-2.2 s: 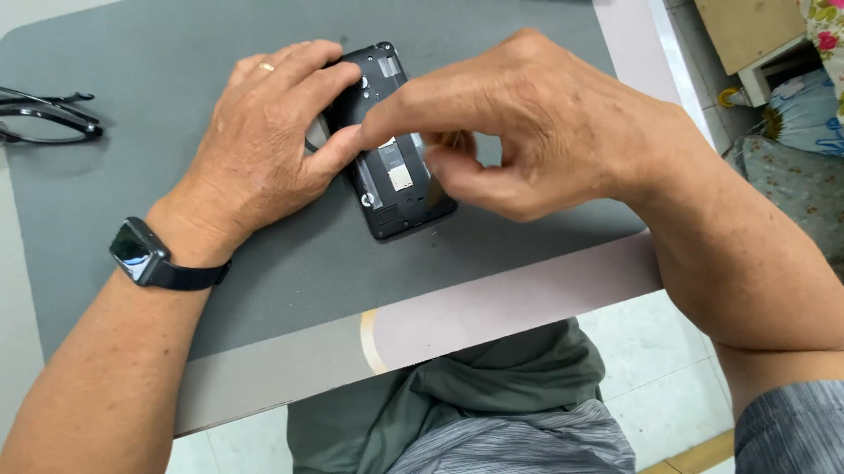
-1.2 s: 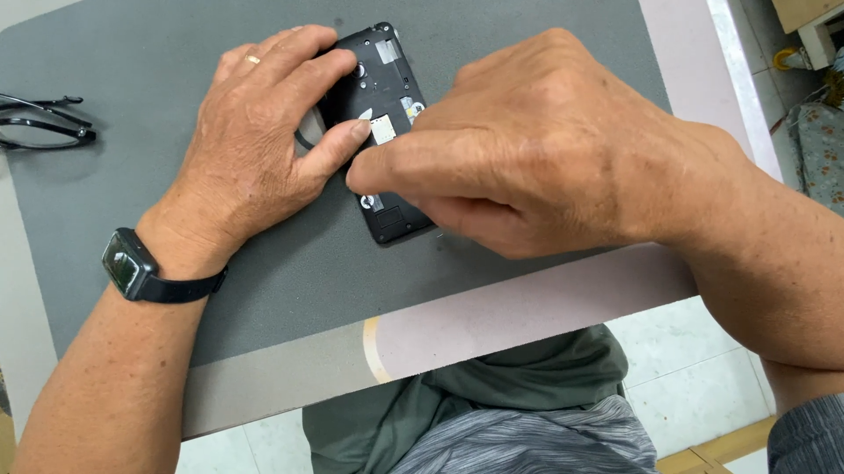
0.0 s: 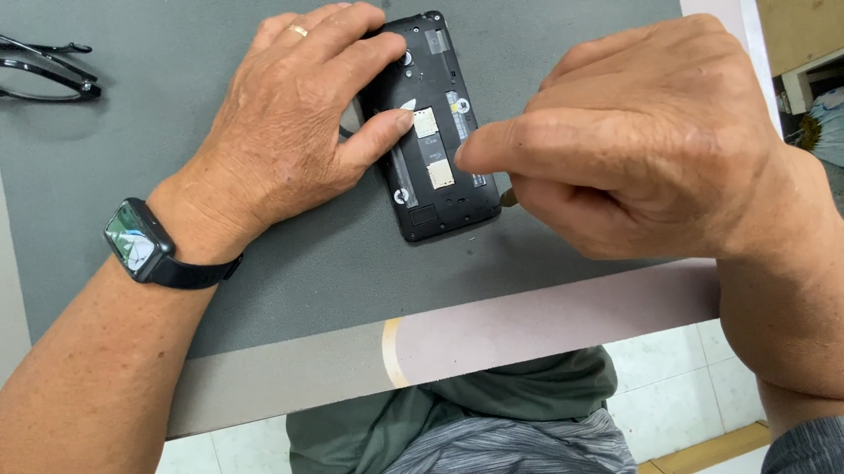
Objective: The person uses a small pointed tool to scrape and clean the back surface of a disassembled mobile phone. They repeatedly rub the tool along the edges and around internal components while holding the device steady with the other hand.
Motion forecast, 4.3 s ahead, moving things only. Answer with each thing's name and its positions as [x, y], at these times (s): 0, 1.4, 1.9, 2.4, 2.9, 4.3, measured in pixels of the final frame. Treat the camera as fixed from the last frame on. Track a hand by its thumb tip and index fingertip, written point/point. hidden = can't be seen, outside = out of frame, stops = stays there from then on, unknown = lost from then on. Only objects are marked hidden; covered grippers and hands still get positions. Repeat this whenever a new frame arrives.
black phone with back cover removed: [427, 129] [431, 131] [430, 131] [429, 130] [432, 129] [448, 138]
left hand: [407, 115]/[394, 51] [417, 109]/[399, 70] [413, 109]/[399, 72] [399, 93]/[383, 99] [411, 105]/[391, 90] [470, 204]/[453, 99]
right hand: [553, 116]/[483, 161] [550, 169]/[469, 193] [522, 145]/[473, 162] [544, 183]/[460, 215] [510, 171]/[461, 178] [510, 147]/[484, 169]

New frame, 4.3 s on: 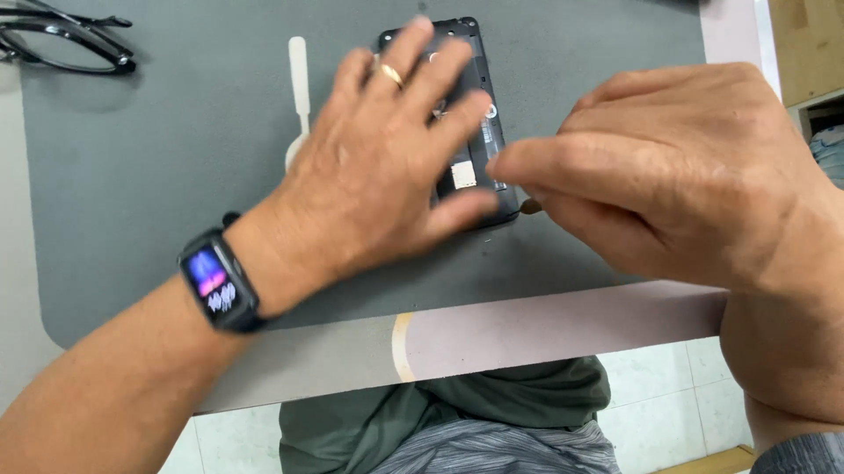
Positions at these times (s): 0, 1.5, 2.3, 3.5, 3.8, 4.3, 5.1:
black phone with back cover removed: [472, 140] [452, 63] [430, 77] [420, 80] stops
small brass-handled precision screwdriver: [534, 205] hidden hidden [539, 118] [535, 117] [537, 118] [534, 91]
left hand: [487, 206]/[482, 102] [463, 188]/[470, 84] [399, 20]/outside [397, 51]/[383, 4] [418, 67]/[399, 6] stops
right hand: [542, 150]/[515, 169] [537, 97]/[500, 113] [532, 114]/[462, 89] [542, 112]/[483, 77] [529, 107]/[483, 73] [533, 91]/[492, 70] [539, 38]/[509, 25]

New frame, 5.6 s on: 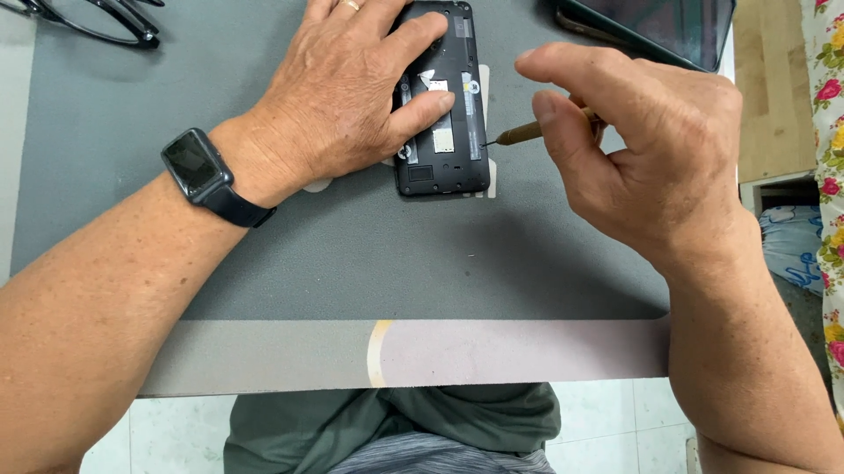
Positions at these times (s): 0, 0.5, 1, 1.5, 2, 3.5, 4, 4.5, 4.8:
black phone with back cover removed: [439, 100] [439, 97] [439, 98] [444, 121] [454, 151] [463, 149] [463, 149] [457, 145] [457, 143]
small brass-handled precision screwdriver: [543, 128] [535, 136] [524, 77] [554, 116] [565, 178] [533, 189] [530, 188] [527, 187] [550, 163]
left hand: [447, 96]/[434, 34] [446, 94]/[435, 33] [442, 94]/[430, 39] [446, 131]/[450, 47] [452, 154]/[459, 85] unknown
right hand: [555, 87]/[528, 68] [564, 102]/[514, 91] [533, 84]/[460, 37] [525, 109]/[504, 64] [567, 180]/[467, 149] [523, 141]/[511, 108] [539, 155]/[499, 123] [547, 145]/[499, 136] [529, 144]/[494, 121]

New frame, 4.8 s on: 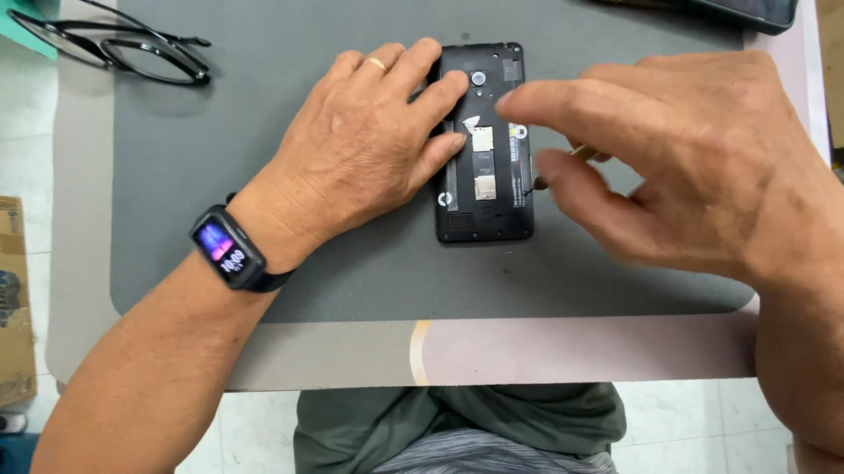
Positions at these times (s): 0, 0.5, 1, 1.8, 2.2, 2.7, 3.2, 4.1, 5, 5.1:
small brass-handled precision screwdriver: [578, 157] [557, 176] [564, 170] [576, 160] [562, 171] [584, 158] [587, 153] [596, 149] [603, 139] [606, 133]
left hand: [453, 141]/[450, 84] [460, 136]/[461, 80] [467, 142]/[466, 79] [464, 144]/[465, 79] [467, 144]/[464, 79] [463, 149]/[458, 86] [470, 148]/[456, 89] [460, 141]/[461, 87] stops
right hand: [554, 140]/[513, 119] [553, 122]/[524, 117] [548, 137]/[517, 121] [569, 149]/[510, 129] [590, 155]/[500, 154] [575, 141]/[526, 112] [574, 124]/[546, 94] [552, 139]/[537, 114] [569, 134]/[536, 102] [592, 139]/[533, 102]

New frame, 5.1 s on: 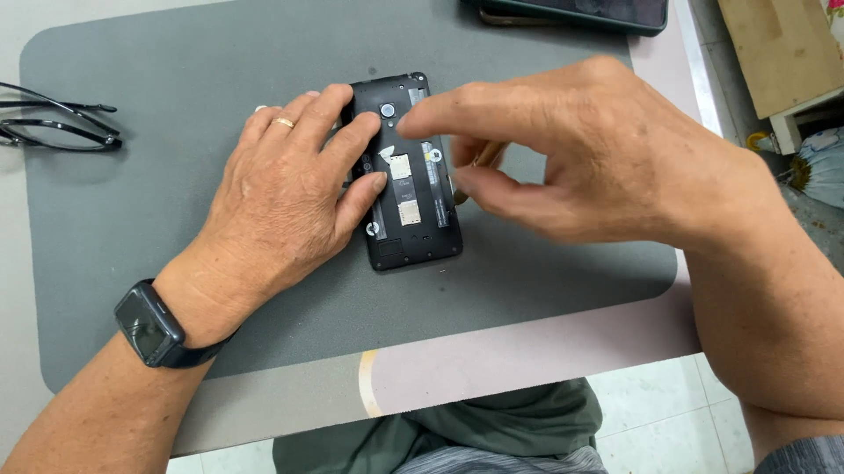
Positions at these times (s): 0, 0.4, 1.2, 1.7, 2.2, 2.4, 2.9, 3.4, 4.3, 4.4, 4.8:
small brass-handled precision screwdriver: [488, 158] [490, 157] [479, 101] [477, 97] [412, 59] [424, 87] [447, 63] [452, 73] [451, 61] stops
right hand: [480, 163]/[414, 138] [446, 171]/[420, 127] [469, 60]/[450, 49] [472, 58]/[447, 45] [404, 59]/[350, 44] [398, 21]/[351, 6] [452, 54]/outside [441, 55]/outside [436, 56]/[395, 8] [457, 55]/[398, 13] [435, 46]/[399, 8]

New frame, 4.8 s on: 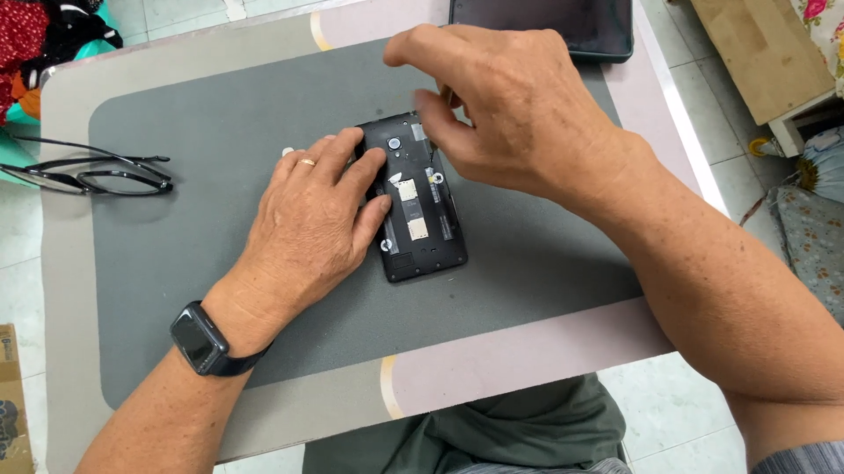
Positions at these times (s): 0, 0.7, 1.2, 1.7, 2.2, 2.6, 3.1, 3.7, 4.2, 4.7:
small brass-handled precision screwdriver: [446, 99] [443, 105] [444, 107] [450, 98] [443, 104] [443, 101] [436, 112] [427, 130] [445, 109] [445, 109]
right hand: [431, 88]/[400, 62] [416, 100]/[397, 75] [426, 95]/[392, 75] [427, 87]/[399, 67] [423, 99]/[383, 75] [455, 97]/[397, 72] [443, 115]/[378, 79] [435, 132]/[356, 110] [411, 103]/[390, 77] [443, 88]/[401, 72]

